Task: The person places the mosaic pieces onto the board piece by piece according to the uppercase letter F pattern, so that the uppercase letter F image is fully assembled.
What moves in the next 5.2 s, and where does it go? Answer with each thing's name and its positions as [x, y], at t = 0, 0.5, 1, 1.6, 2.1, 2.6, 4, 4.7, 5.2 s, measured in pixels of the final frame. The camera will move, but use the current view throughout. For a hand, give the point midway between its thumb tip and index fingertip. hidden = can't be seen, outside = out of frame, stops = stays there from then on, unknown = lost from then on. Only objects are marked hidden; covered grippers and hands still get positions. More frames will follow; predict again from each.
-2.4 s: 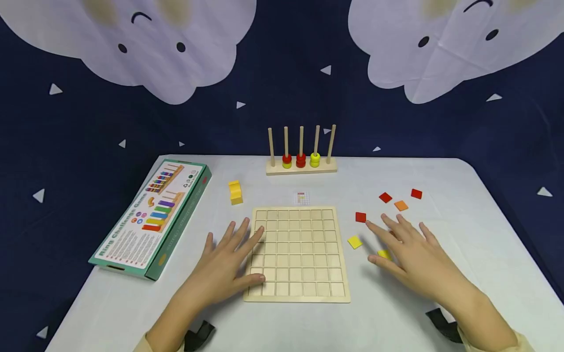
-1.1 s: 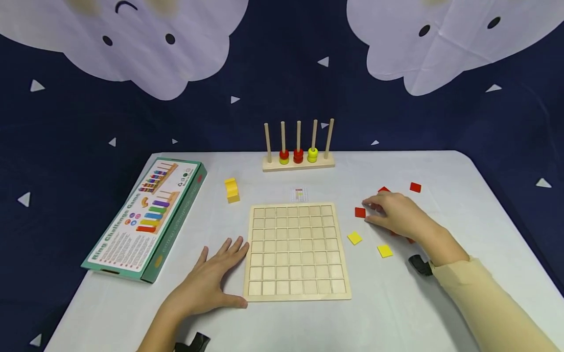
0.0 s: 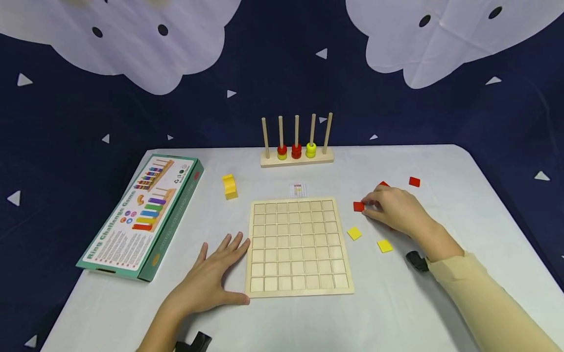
red square tile: [359, 206] [346, 206] [314, 208] [288, 215] [282, 216] stops
right hand: [366, 208] [353, 208] [320, 211] [294, 218] [288, 219] [288, 220] [376, 182] [386, 184] [382, 185]

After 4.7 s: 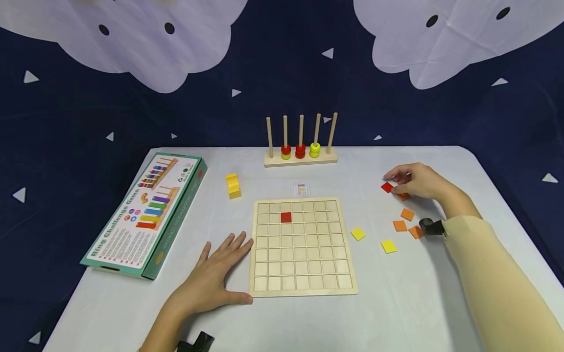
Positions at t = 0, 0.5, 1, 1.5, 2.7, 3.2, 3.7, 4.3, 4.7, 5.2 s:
red square tile: [387, 187] [383, 185] [384, 184] [382, 185] [336, 201] [318, 211] [305, 217] [298, 216] stops
right hand: [390, 185] [387, 185] [388, 186] [387, 187] [342, 204] [325, 213] [310, 219] [303, 218] stops

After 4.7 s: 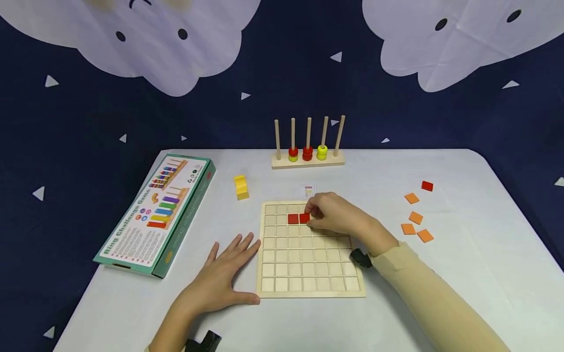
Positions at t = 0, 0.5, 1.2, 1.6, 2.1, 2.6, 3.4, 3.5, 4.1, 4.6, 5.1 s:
red square tile: [427, 186] [427, 186] [427, 186] [427, 186] [427, 186] [427, 186] [427, 185] [427, 185] [427, 185] [415, 182] [384, 184]
right hand: [309, 221] [308, 221] [342, 193] [385, 180] [426, 175] [431, 183] [429, 184] [429, 185] [431, 188] [417, 184] [386, 186]

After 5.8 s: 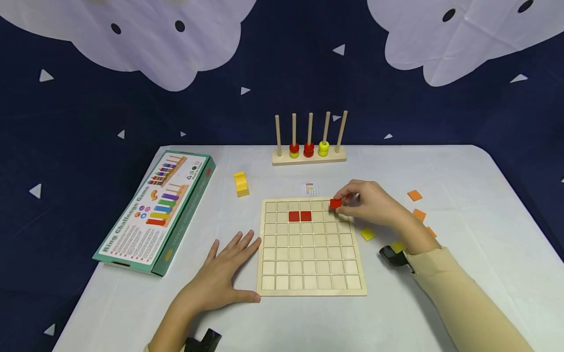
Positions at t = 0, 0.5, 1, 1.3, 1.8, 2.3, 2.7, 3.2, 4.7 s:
red square tile: [336, 203] [321, 212] [318, 214] stops
right hand: [338, 206] [323, 216] [321, 218] [320, 218] [321, 218] [322, 217] [350, 206] [403, 194] [420, 194]

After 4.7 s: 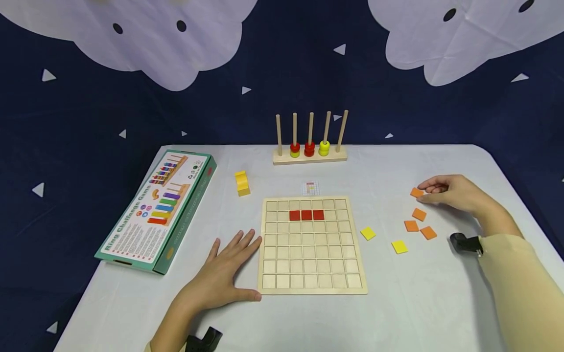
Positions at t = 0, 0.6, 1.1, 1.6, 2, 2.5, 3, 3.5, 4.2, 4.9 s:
orange square tile: [417, 193] [417, 191] [403, 190] [353, 201] [318, 217] [298, 225] stops
right hand: [421, 193] [421, 194] [405, 194] [358, 203] [323, 218] [302, 228] [298, 229] [298, 230] [308, 228] [362, 222]

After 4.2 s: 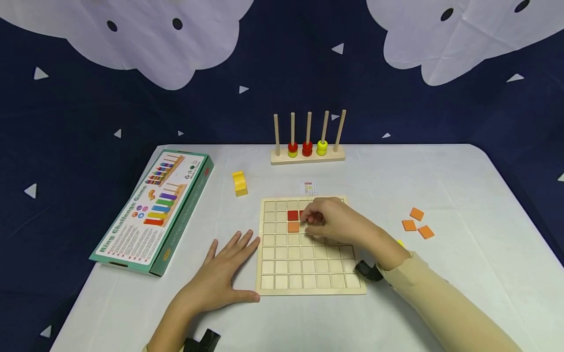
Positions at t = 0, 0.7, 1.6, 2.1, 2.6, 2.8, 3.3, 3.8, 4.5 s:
orange square tile: [409, 225] [409, 225] [409, 225] [409, 225] [409, 225] [407, 225] [404, 224] [400, 223] [385, 220]
right hand: [306, 228] [360, 222] [417, 227] [411, 227] [411, 225] [409, 225] [408, 225] [404, 226] [389, 224]

